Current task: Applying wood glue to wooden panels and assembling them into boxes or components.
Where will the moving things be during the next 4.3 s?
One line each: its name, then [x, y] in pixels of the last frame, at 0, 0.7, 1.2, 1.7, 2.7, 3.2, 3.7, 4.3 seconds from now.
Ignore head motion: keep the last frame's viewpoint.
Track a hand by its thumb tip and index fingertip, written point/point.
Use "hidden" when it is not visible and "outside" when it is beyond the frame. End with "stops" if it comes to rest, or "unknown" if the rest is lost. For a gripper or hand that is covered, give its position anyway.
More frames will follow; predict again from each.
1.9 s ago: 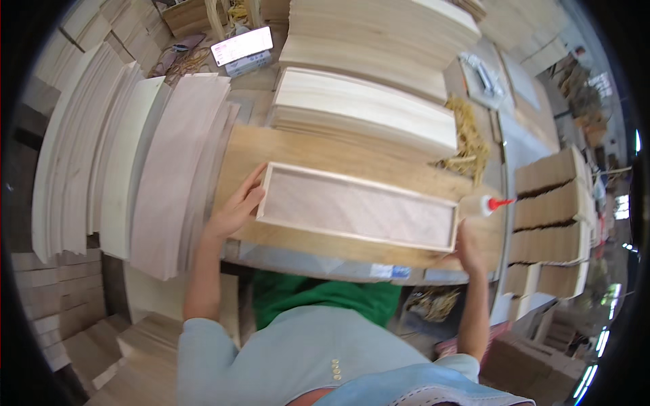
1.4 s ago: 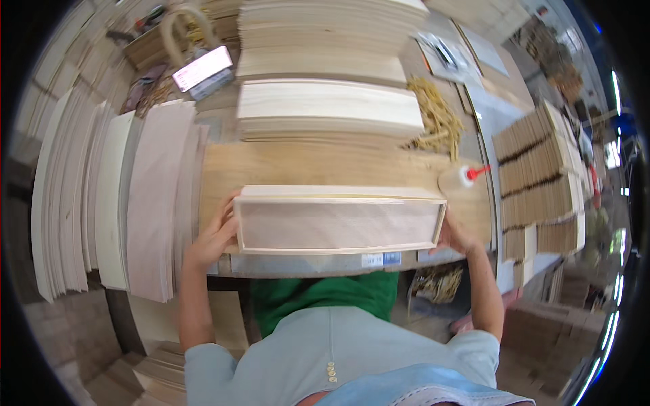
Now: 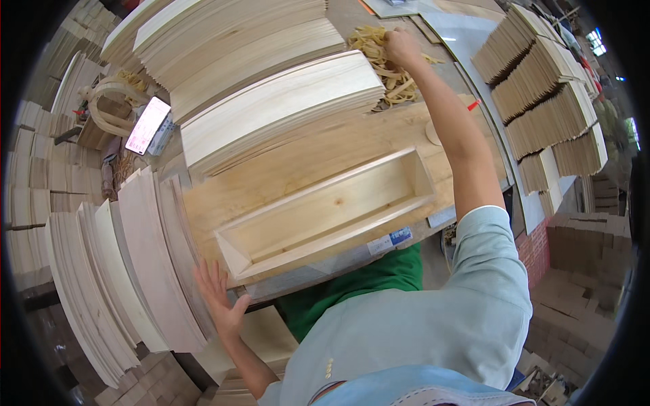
long open wooden box: [327, 211] [327, 211] [327, 211] [321, 206] [330, 209] [332, 212] [329, 204] [333, 198]
yellow rubber band: hidden [436, 116] [335, 234] [312, 199] hidden hidden hidden hidden
left hand: [251, 295]/[196, 263] [317, 250]/[282, 213] [234, 276]/[222, 249] [225, 245]/[220, 220] [221, 224]/[227, 219] [211, 227]/[222, 221] [226, 249]/[200, 214] [253, 265]/[235, 204]
right hand: [385, 41]/[386, 33] [427, 89]/[409, 88] [453, 178]/[444, 159] [429, 147]/[417, 134] [436, 150]/[427, 144] [413, 145]/[408, 147] [428, 160]/[421, 136] [426, 192]/[405, 139]

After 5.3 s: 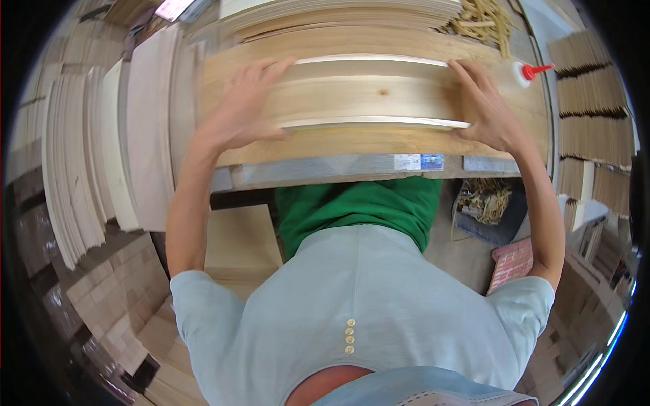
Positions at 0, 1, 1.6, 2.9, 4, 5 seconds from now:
long open wooden box: [372, 93] [371, 91] [372, 93] [238, 227] [208, 328] [198, 315]
left hand: [278, 134]/[290, 59] [242, 101]/[236, 75] [233, 119]/[230, 91] [200, 312]/[187, 309] [233, 349]/[223, 352] [206, 316]/[200, 320]
right hand: [460, 127]/[453, 61] [498, 100]/[494, 83] [490, 98]/[480, 81] outside [324, 123]/[309, 116] [359, 109]/[346, 105]

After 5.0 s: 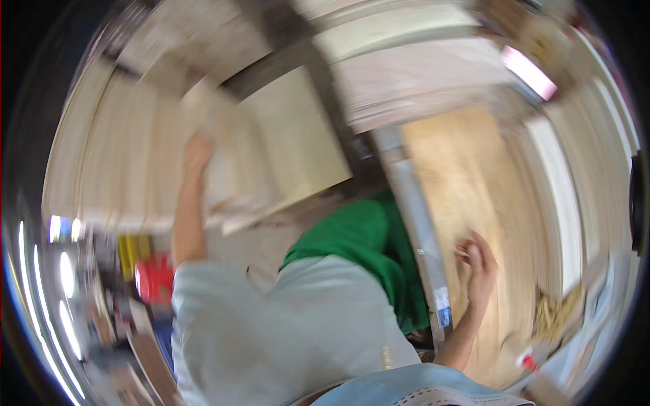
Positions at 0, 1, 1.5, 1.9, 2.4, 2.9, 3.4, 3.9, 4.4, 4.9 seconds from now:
bunch of long pale wooden panels: [559, 198] [552, 206] [552, 203] [530, 213] [485, 232] [480, 240] [481, 238] [479, 236] [477, 226] [473, 213]
left hand: [219, 136]/[210, 129] [530, 139]/[528, 126] [531, 134]/[524, 122] [500, 142]/[505, 120] [455, 170]/[462, 150] [426, 188]/[446, 160] [425, 194]/[464, 164] [424, 190]/[461, 162] [419, 174]/[458, 151] [417, 165]/[455, 140]
right hand: [474, 248]/[472, 236] [563, 284]/[562, 288] [568, 278]/[563, 287] [542, 303]/[542, 306] [491, 308]/[495, 313] [458, 318]/[482, 321] [458, 313]/[501, 309] [456, 311]/[499, 308] [454, 299]/[496, 298] [471, 300]/[501, 305]

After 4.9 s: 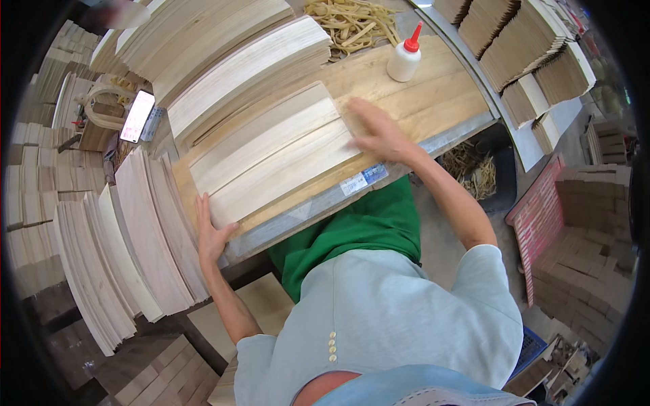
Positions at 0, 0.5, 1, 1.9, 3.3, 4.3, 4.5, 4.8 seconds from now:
white glue bottle with red nozzle: [404, 61] [410, 61] [410, 63] [215, 59] stops
left hand: [235, 226]/[206, 193] [255, 240]/[251, 229] [282, 220]/[284, 212] [290, 232]/[278, 220] unknown
right hand: [356, 142]/[357, 101] [403, 64]/[414, 45] [410, 68]/[419, 51] [261, 59]/[270, 24] [414, 209]/[420, 211] [377, 155]/[384, 155] [389, 159]/[397, 160] [429, 202]/[434, 202]

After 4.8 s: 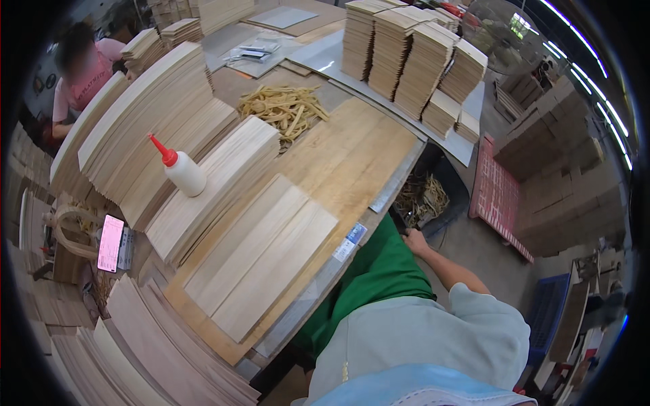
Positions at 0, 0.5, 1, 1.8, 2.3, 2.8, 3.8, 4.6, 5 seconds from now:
stack of small square wooden panels: [442, 113] [442, 113] [442, 113] [441, 113] [442, 117] [447, 122] [372, 170] [373, 178] [349, 160]
right hand: [402, 237]/[406, 236] [457, 177]/[454, 180] [460, 117]/[451, 123] [452, 113]/[448, 125] [452, 117]/[449, 126] [457, 122]/[451, 131] [384, 140]/[355, 165] [391, 200]/[350, 145] [366, 165]/[348, 142]

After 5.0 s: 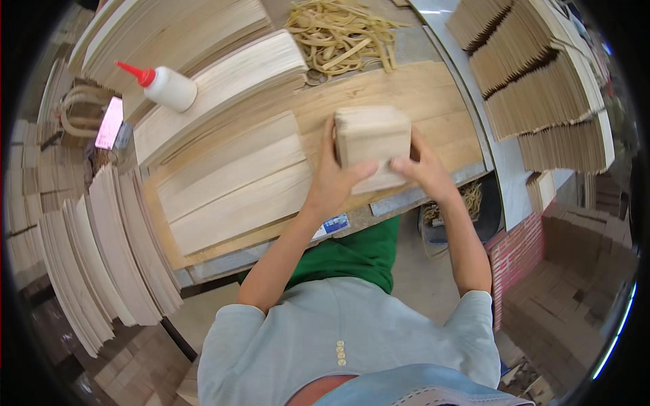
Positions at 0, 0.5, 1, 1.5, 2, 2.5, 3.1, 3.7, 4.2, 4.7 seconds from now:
stack of small square wooden panels: [373, 147] [362, 98] [362, 87] [368, 99] [374, 111] [370, 111] [373, 122] [373, 134] stops
left hand: [377, 168]/[336, 117] [358, 95]/[324, 101] [365, 90]/[327, 90] [375, 105]/[334, 104] [385, 121]/[341, 105] [382, 126]/[337, 113] [384, 144]/[342, 117] [389, 168]/[346, 137] [384, 162]/[342, 133] [386, 178]/[346, 142]
right hand: [391, 166]/[396, 117] [372, 84]/[369, 85] [377, 78]/[372, 79] [383, 89]/[380, 89] [397, 103]/[392, 100] [389, 107]/[386, 101] [393, 125]/[394, 113] [397, 147]/[400, 129] [388, 139]/[395, 119] [394, 158]/[401, 133]

